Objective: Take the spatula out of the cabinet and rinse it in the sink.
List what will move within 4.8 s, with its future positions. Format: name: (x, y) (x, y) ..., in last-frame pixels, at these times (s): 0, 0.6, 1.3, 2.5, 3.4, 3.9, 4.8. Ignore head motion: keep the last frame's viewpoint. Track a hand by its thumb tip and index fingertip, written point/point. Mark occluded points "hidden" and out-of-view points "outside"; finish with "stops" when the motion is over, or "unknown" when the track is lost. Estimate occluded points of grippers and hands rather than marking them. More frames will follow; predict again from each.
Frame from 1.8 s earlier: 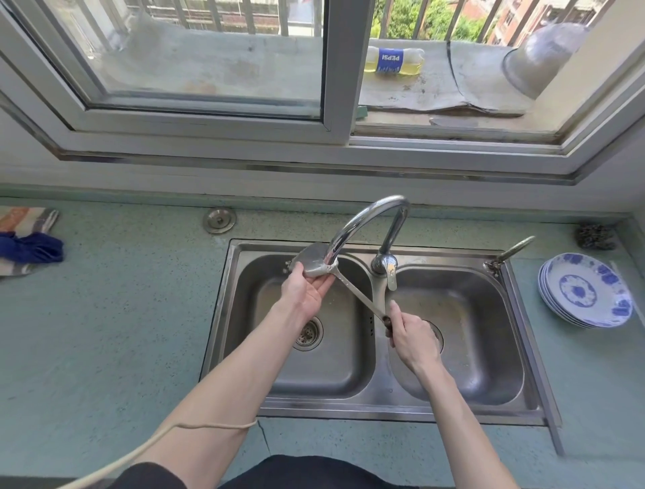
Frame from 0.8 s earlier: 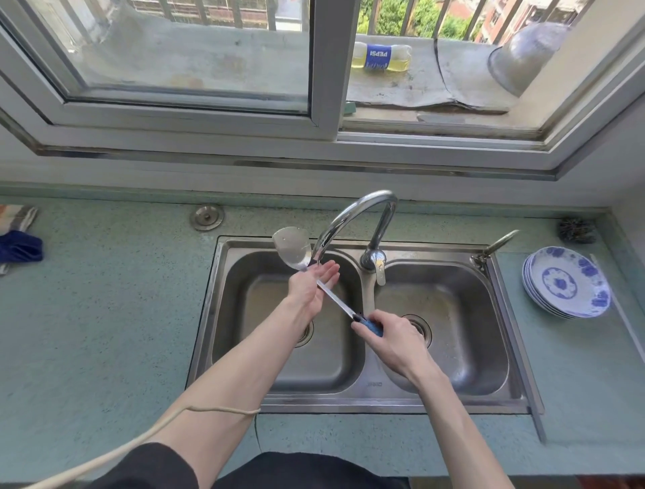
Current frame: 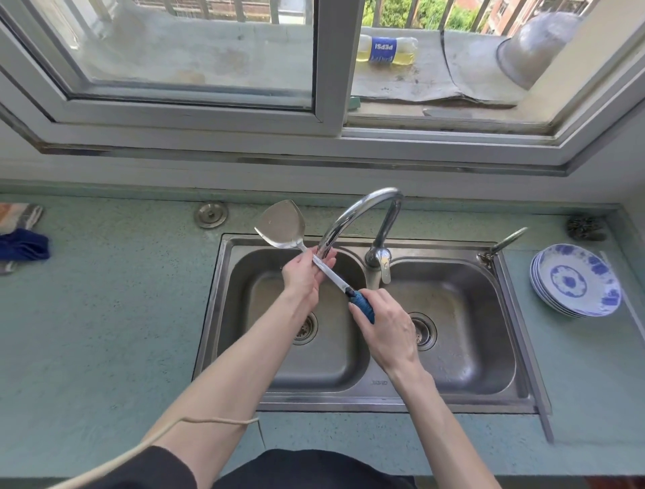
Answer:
metal spatula with blue handle: (326, 270) (321, 255) (323, 268) (354, 301) (350, 299) (343, 291) (330, 275)
left hand: (313, 254)/(324, 253) (337, 265)/(341, 266) (290, 234)/(293, 239) (314, 250)/(302, 267) (323, 265)/(336, 271) (334, 279)/(352, 280) (319, 262)/(330, 262)
right hand: (352, 304)/(357, 295) (341, 283)/(345, 273) (355, 303)/(358, 293) (384, 315)/(404, 328) (375, 313)/(394, 330) (364, 309)/(381, 326) (350, 298)/(357, 304)

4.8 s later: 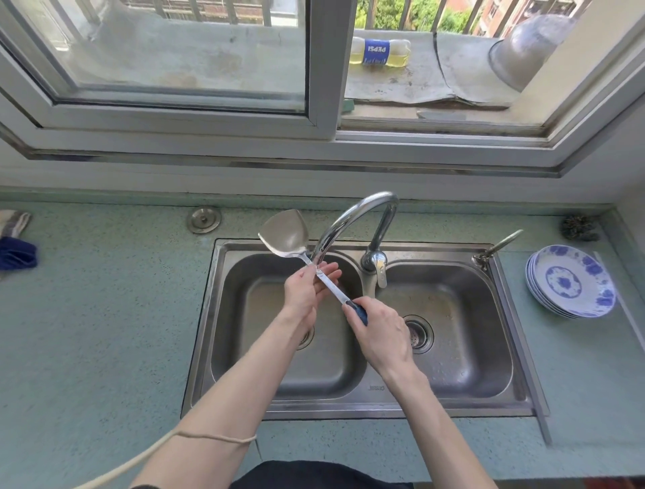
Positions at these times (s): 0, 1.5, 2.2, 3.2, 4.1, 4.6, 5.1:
metal spatula with blue handle: (326, 280) (318, 291) (319, 317) outside hidden hidden hidden
left hand: (314, 267)/(326, 267) (330, 297)/(331, 294) (334, 324)/(328, 328) (170, 476)/(180, 468) unknown
right hand: (347, 304)/(353, 309) (396, 312)/(382, 272) (347, 335)/(340, 360) outside unknown

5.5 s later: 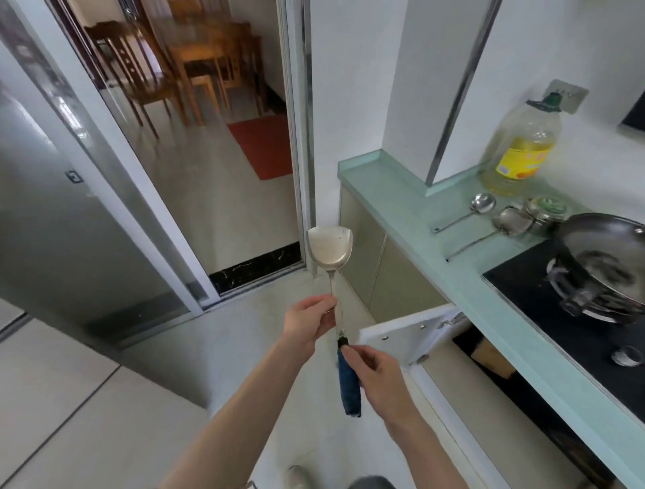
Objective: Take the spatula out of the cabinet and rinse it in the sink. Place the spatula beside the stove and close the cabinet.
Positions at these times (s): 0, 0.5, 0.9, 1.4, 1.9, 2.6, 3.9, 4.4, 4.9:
metal spatula with blue handle: (339, 318) (344, 244) (376, 207) (419, 196) (439, 202) stops
left hand: (336, 302)/(335, 301) (345, 233)/(344, 231) (380, 199)/(380, 195) (424, 189)/(424, 187) (439, 195)/(444, 196) (447, 196)/(445, 199) (436, 173)/(439, 171) (427, 179)/(432, 179) (422, 230)/(432, 228)
right hand: (346, 350)/(337, 357) (337, 258)/(333, 265) (365, 214)/(362, 221) (405, 199)/(401, 206) (428, 200)/(421, 209) (431, 208)/(427, 212) (452, 184)/(467, 191) (438, 194)/(458, 203) (428, 245)/(448, 258)

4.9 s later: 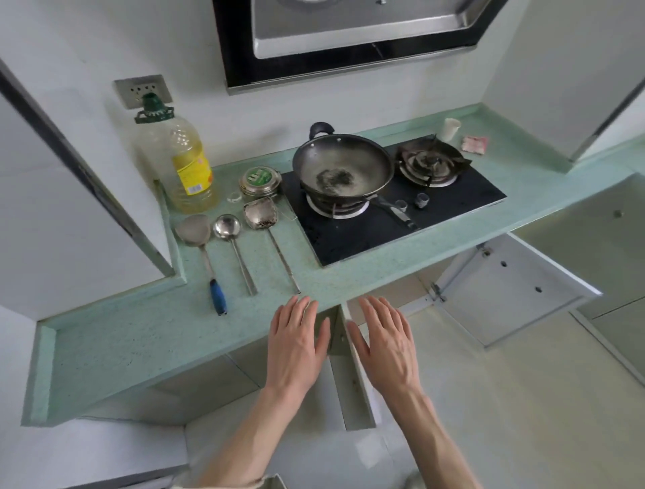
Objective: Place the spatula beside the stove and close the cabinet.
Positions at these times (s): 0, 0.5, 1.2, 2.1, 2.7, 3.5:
cabinet door with white inner face: (352, 375) (352, 375) (352, 375) (370, 348) (374, 312) (385, 302)
cabinet door with white inner face: (509, 289) (509, 289) (509, 289) (509, 289) (493, 296) (446, 282)
left hand: (323, 321)/(313, 305) (451, 325)/(429, 313) (410, 319)/(399, 319) (412, 352)/(399, 352) (439, 297)/(431, 304) (447, 292)/(430, 277)
right hand: (353, 321)/(365, 303) (501, 328)/(501, 306) (487, 304)/(483, 286) (520, 284)/(517, 274) (550, 265)/(554, 272) (472, 274)/(462, 268)

